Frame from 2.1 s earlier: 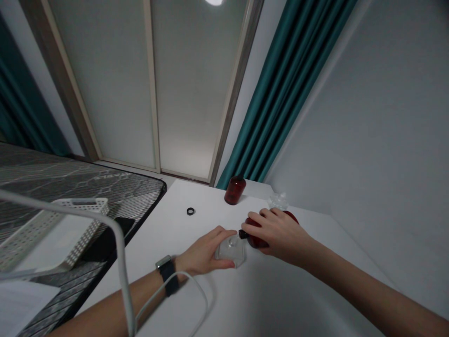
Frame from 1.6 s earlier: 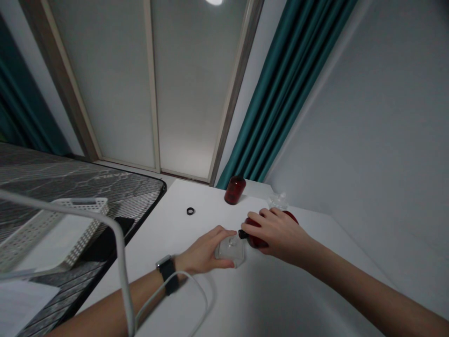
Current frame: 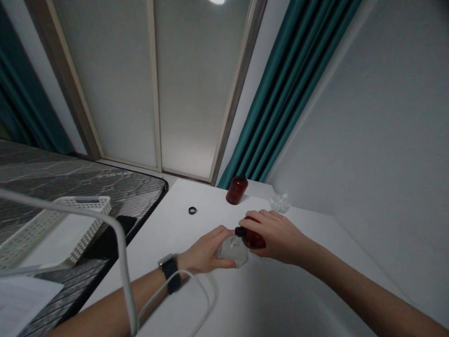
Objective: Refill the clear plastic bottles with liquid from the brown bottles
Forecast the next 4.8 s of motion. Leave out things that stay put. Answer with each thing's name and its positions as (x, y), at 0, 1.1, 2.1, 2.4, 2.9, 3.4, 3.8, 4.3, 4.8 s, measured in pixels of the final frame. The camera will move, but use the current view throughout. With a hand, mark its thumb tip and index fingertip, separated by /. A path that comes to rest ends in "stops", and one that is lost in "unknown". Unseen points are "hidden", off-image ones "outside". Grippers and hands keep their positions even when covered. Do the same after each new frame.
brown bottle: (261, 235) (249, 213) stops
left hand: (235, 268)/(239, 237) (230, 262)/(236, 234) (224, 260)/(231, 232) (224, 258)/(230, 232) (225, 257)/(230, 229) (226, 257)/(231, 229) (222, 265)/(238, 235) (207, 282)/(226, 259) (224, 222)/(229, 222)
right hand: (253, 243)/(243, 229) (247, 246)/(248, 225) (231, 258)/(231, 233) (245, 258)/(237, 248) (240, 266)/(233, 244) (245, 278)/(234, 255) (242, 261)/(241, 237) (243, 261)/(241, 237) (267, 227)/(263, 222)

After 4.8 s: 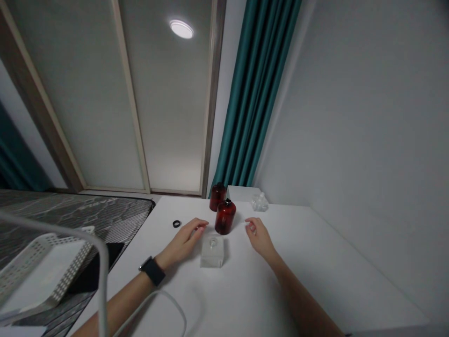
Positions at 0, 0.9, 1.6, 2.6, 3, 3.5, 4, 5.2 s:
white pump head: (248, 224) (248, 220) (221, 220) (213, 239) stops
left hand: (203, 229)/(209, 228) (203, 244)/(210, 231) (207, 259)/(209, 237) (207, 258)/(208, 239) stops
right hand: (247, 227)/(244, 223) (248, 222)/(248, 221) (223, 219)/(224, 217) (216, 243)/(216, 224) (220, 239)/(218, 224) (223, 237)/(222, 220) (223, 230)/(219, 224) (215, 243)/(221, 218)

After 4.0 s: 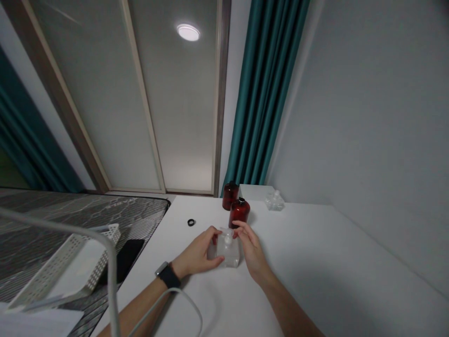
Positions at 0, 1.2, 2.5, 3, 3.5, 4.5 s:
clear square plastic bottle: (227, 250) (227, 250) (226, 249) (226, 250) (227, 249) (250, 255)
white pump head: (229, 237) (229, 238) (228, 235) (229, 237) (230, 236) (254, 245)
left hand: (221, 258)/(223, 239) (222, 258)/(221, 239) (222, 263)/(224, 238) (221, 264)/(223, 239) (222, 265)/(225, 236) (249, 268)/(247, 240)
right hand: (237, 229)/(233, 223) (230, 242)/(235, 217) (229, 244)/(231, 223) (229, 246)/(228, 228) (230, 248)/(228, 235) (257, 273)/(254, 238)

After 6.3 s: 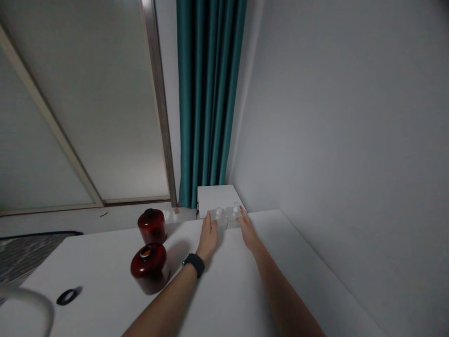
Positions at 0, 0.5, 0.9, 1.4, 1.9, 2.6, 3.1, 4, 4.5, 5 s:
black bottle cap: (67, 297) (67, 297) (67, 297) (67, 297) (67, 297) (66, 301) (64, 305) (134, 308) (146, 254) (147, 258)
left hand: (214, 220)/(210, 211) (216, 219)/(210, 212) (215, 220)/(209, 212) (217, 230)/(206, 218) (215, 274)/(221, 258) (87, 297)/(98, 294) (67, 308)/(82, 295) (98, 326)/(116, 321) (146, 277)/(151, 244) (145, 276)/(150, 251)
right hand: (237, 217)/(238, 205) (236, 218)/(236, 206) (236, 218)/(236, 207) (242, 230)/(242, 220) (225, 251)/(222, 245) (165, 276)/(179, 244) (171, 279)/(182, 252) (141, 313)/(135, 300) (153, 254)/(148, 248) (149, 258)/(135, 254)

